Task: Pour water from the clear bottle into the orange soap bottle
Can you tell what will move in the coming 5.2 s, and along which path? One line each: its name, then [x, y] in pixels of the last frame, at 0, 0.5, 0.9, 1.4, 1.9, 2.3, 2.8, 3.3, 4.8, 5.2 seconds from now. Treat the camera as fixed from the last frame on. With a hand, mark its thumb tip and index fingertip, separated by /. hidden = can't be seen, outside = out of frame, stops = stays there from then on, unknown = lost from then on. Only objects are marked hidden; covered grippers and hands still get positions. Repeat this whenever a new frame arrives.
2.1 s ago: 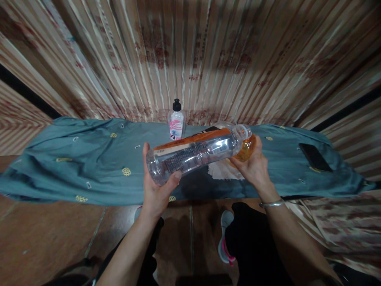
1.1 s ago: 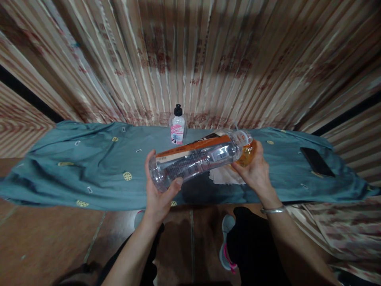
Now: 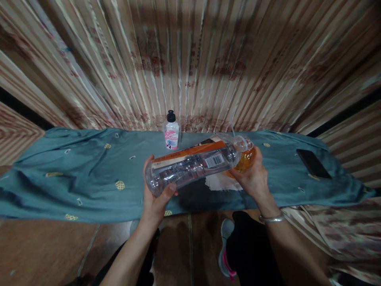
left hand: [173, 181]/[154, 157] [171, 184]/[151, 158] [174, 188]/[148, 158] [181, 190]/[147, 159] [177, 191]/[146, 160] [177, 190]/[144, 159] [178, 190]/[144, 158] [181, 191]/[148, 159] [184, 192]/[151, 158] [185, 192]/[152, 158]

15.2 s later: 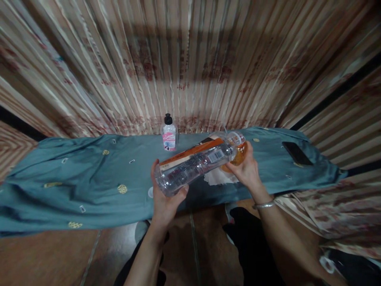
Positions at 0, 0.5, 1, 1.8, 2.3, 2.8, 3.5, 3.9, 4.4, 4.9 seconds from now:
left hand: [188, 183]/[158, 159] [188, 183]/[157, 160] [181, 185]/[150, 159] [178, 183]/[147, 159] [176, 180]/[149, 160] [178, 181]/[147, 159] [177, 183]/[161, 166] stops

